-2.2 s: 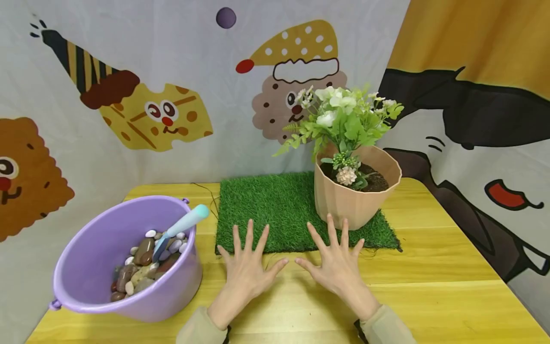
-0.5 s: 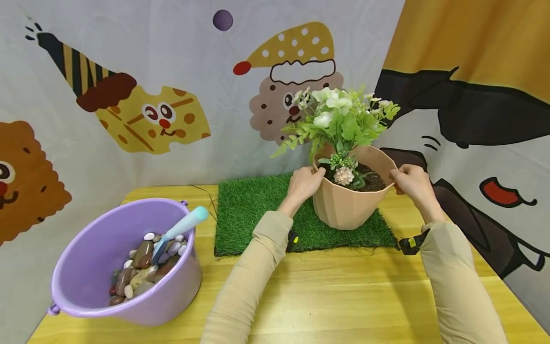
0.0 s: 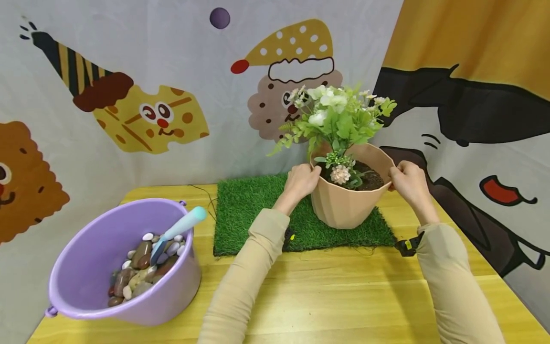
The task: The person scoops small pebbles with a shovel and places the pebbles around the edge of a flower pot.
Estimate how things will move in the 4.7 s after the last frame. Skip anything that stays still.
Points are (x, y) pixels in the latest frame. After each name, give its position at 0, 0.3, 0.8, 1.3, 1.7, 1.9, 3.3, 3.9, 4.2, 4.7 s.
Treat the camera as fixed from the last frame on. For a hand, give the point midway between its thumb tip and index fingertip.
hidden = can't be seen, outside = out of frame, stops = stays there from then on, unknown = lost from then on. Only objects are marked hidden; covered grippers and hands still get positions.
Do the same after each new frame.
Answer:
peach flower pot with plant: (348, 186) (343, 183) (319, 184) (299, 187) (291, 188) stops
left hand: (316, 172) (310, 169) (284, 172) (263, 176) (254, 177) (253, 178) (257, 187) (239, 230) (161, 231) (37, 260)
right hand: (397, 174) (392, 171) (367, 169) (345, 169) (337, 172) (335, 173) (327, 180) (282, 202) (252, 215) (206, 237)

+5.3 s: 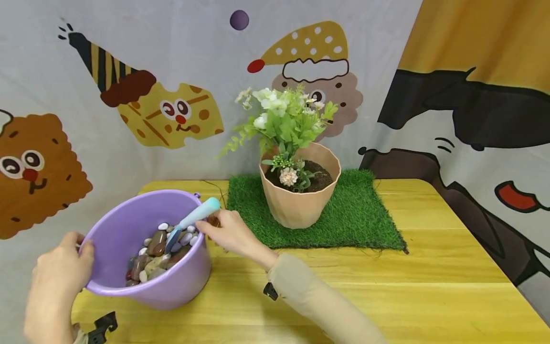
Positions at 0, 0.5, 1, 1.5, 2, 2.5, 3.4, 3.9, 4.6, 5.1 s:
purple bucket of pebbles: (148, 250) (148, 250) (154, 250) (164, 253) (178, 256) (192, 259) (220, 260) (238, 259) (261, 258) (272, 258)
left hand: (84, 241) (84, 243) (92, 241) (104, 240) (118, 242) (134, 242) (166, 242) (187, 240) (209, 235) (220, 234)
right hand: (201, 229) (202, 230) (207, 235) (219, 239) (233, 244) (246, 246) (269, 250) (288, 254) (310, 253) (316, 251)

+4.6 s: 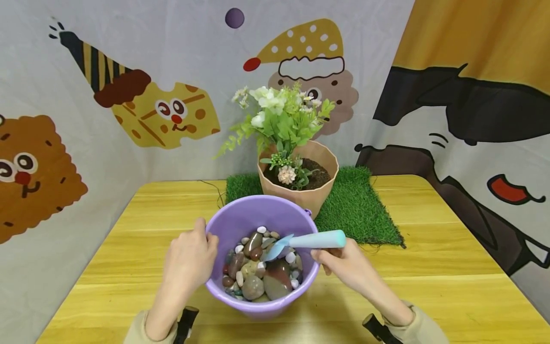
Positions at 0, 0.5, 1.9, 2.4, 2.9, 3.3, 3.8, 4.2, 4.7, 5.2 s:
purple bucket of pebbles: (262, 256) (273, 256) (306, 255) stops
light blue shovel: (298, 242) (298, 242) (298, 242) (332, 239) (323, 232) (331, 229) (328, 232) (325, 240) (312, 249) (303, 247)
left hand: (209, 235) (220, 233) (253, 237) (251, 230) stops
right hand: (311, 250) (317, 248) (357, 249) (342, 238) (331, 229) (342, 217) (335, 223) (339, 235) (329, 246) (317, 244)

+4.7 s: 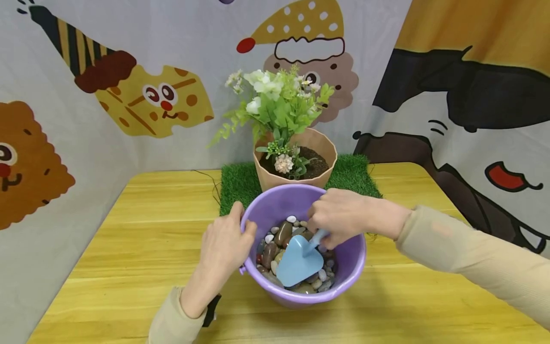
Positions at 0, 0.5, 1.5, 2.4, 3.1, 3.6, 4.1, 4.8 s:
light blue shovel: (312, 244) (302, 242) (302, 243) (319, 224) (338, 204) (348, 188) (352, 171) (343, 153)
large reddish-brown stone: (290, 274) (267, 273) (273, 267) (285, 243) (301, 216) (311, 195) (316, 171) (312, 147)
right hand: (328, 239) (316, 237) (312, 242) (333, 224) (344, 205) (355, 188) (360, 172) (351, 155)

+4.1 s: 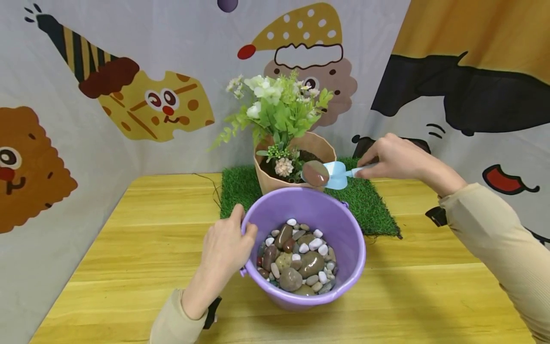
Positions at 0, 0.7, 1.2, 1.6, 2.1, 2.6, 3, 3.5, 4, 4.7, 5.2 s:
light blue shovel: (351, 174) (342, 156) (335, 153) (329, 155) (328, 161) (331, 159) (340, 157) (351, 175) (344, 202) (335, 234) (330, 234)
large reddish-brown stone: (315, 174) (311, 150) (309, 147) (307, 149) (307, 153) stops
right hand: (359, 174) (350, 158) (348, 155) (339, 155) (330, 157) (337, 158) (354, 163) (366, 182) (360, 209) (353, 230) (344, 228)

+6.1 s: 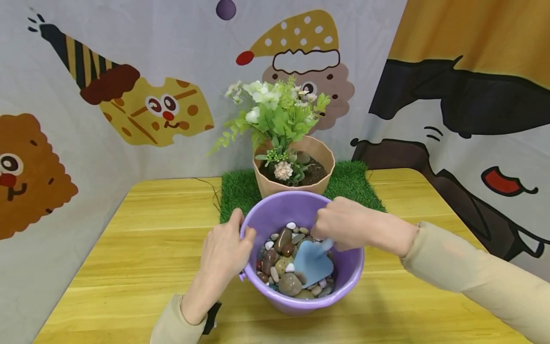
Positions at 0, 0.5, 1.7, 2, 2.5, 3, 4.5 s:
light blue shovel: (322, 249) (307, 257) (303, 252) (306, 248) (314, 243) (325, 232) (348, 175)
round gray-brown stone: (290, 285) (279, 285) (277, 281) (277, 275) (283, 268) (291, 253) (311, 173)
right hand: (335, 240) (322, 249) (319, 248) (322, 243) (328, 238) (339, 230) (362, 177)

